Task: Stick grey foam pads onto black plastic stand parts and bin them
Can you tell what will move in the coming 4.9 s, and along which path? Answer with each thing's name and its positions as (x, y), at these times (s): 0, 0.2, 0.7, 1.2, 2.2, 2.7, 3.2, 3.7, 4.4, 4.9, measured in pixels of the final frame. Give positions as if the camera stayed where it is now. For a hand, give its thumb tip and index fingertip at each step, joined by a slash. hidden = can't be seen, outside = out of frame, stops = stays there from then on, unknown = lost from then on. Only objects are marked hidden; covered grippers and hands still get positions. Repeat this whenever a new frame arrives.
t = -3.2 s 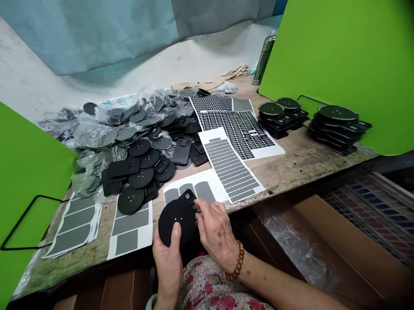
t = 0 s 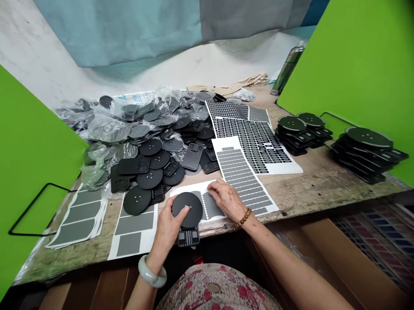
black plastic stand part with round base: (188, 215) (187, 213) (186, 203) (181, 212) stops
curved grey foam pad: hidden hidden hidden (208, 195) (187, 194) (182, 196) stops
left hand: (188, 205)/(182, 196) (185, 208)/(179, 196) (197, 222)/(202, 213) (216, 231)/(214, 208) (189, 201)/(187, 198) (175, 200)/(175, 204) (171, 197)/(171, 202) (164, 204)/(161, 197) (170, 219)/(174, 214) (179, 221)/(180, 214)
right hand: (212, 190)/(208, 192) (208, 191)/(204, 194) (208, 193)/(206, 195) (209, 193)/(205, 194) (197, 196)/(197, 200) (192, 192)/(193, 191) (185, 196)/(190, 199) (188, 193)/(193, 196) stops

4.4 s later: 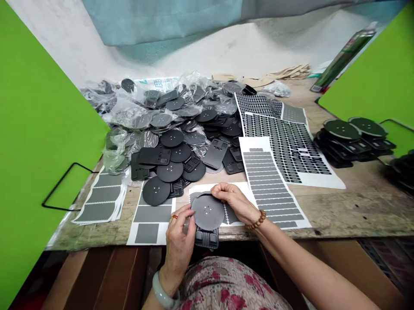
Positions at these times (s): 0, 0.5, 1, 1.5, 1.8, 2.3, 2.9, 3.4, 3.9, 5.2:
left hand: (190, 217)/(194, 212) (199, 220)/(201, 213) (199, 220)/(201, 214) (203, 219)/(204, 212) (207, 219)/(206, 210) (208, 218)/(206, 208) (212, 221)/(207, 203) (212, 221)/(207, 204) (197, 200)/(198, 195) (193, 226)/(187, 238)
right hand: (212, 193)/(216, 196) (211, 194)/(214, 197) (211, 194)/(213, 198) (210, 194)/(213, 198) (210, 193)/(212, 198) (212, 193)/(212, 198) (214, 193)/(214, 197) (220, 191)/(220, 194) (213, 190)/(214, 196) (203, 200)/(197, 203)

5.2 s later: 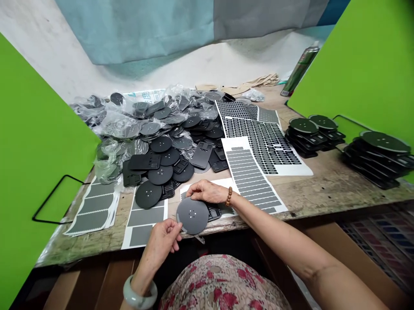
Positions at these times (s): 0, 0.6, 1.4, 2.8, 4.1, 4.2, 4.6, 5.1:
curved grey foam pad: hidden hidden (221, 194) (215, 193) (197, 198) (194, 197) (189, 193) (188, 193)
left hand: (184, 221)/(180, 235) (185, 213)/(184, 219) (221, 232)/(224, 214) (213, 204)/(210, 196) (189, 199)/(189, 198) (180, 199)/(179, 193) (163, 211)/(164, 204) (167, 214)/(170, 206)
right hand: (192, 197)/(187, 200) (225, 187)/(223, 190) (218, 193)/(215, 195) (224, 193)/(224, 197) (205, 200)/(210, 205) (204, 200)/(209, 204) (196, 195)/(199, 197) (194, 194)/(197, 196)

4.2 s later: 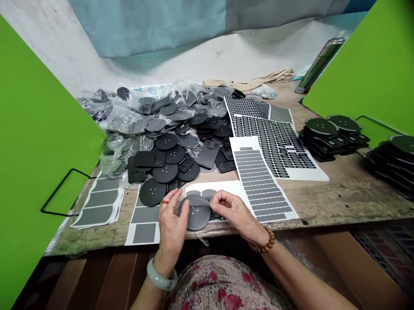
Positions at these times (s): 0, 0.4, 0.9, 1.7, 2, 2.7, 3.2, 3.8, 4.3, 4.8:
curved grey foam pad: (199, 199) (194, 194) stops
left hand: (184, 200)/(183, 193) (166, 210)/(167, 203) (171, 213)/(174, 206) (175, 213)/(179, 205) (175, 213)/(179, 206) (191, 216)/(192, 203) (194, 215)/(193, 202) (194, 215)/(194, 203) (191, 215)/(193, 210) (192, 214)/(193, 211)
right hand: (210, 202)/(215, 207) (201, 197)/(204, 198) (199, 195)/(202, 197) (197, 196)/(202, 198) (198, 196)/(201, 198) (199, 196)/(201, 198) (201, 197)/(202, 199) stops

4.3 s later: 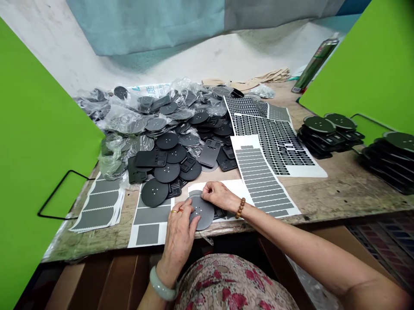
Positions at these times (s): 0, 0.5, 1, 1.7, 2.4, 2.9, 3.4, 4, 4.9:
curved grey foam pad: hidden hidden hidden hidden hidden hidden hidden (231, 197) (228, 187)
left hand: (195, 215)/(197, 210) (196, 214)/(197, 210) (196, 214)/(196, 208) (193, 198)/(191, 199) (182, 213)/(179, 215) (187, 213)/(182, 212) (205, 211)/(204, 205) (245, 230)/(243, 209) (245, 228)/(246, 209)
right hand: (204, 195)/(204, 198) (207, 194)/(204, 196) (205, 194)/(205, 197) (214, 213)/(217, 207) (211, 191)/(206, 192) (198, 194)/(193, 199) (238, 190)/(237, 194) (241, 196)/(238, 197) (237, 187)/(239, 191)

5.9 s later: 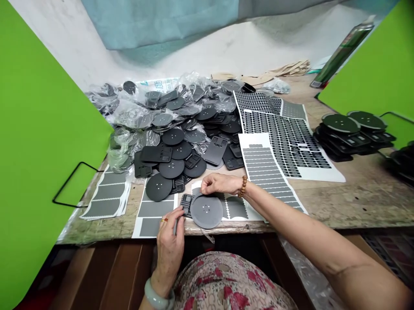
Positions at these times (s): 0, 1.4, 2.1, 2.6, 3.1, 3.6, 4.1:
left hand: (181, 219)/(185, 212) (184, 218)/(188, 211) (190, 218)/(194, 211) (195, 220)/(198, 210) (196, 220)/(199, 211) (196, 220)/(199, 211) (188, 208)/(189, 201)
right hand: (203, 195)/(207, 195) (203, 195)/(207, 195) (203, 195)/(208, 195) (203, 195)/(208, 195) (207, 194)/(208, 195) (208, 192)/(206, 194) (215, 186)/(215, 191)

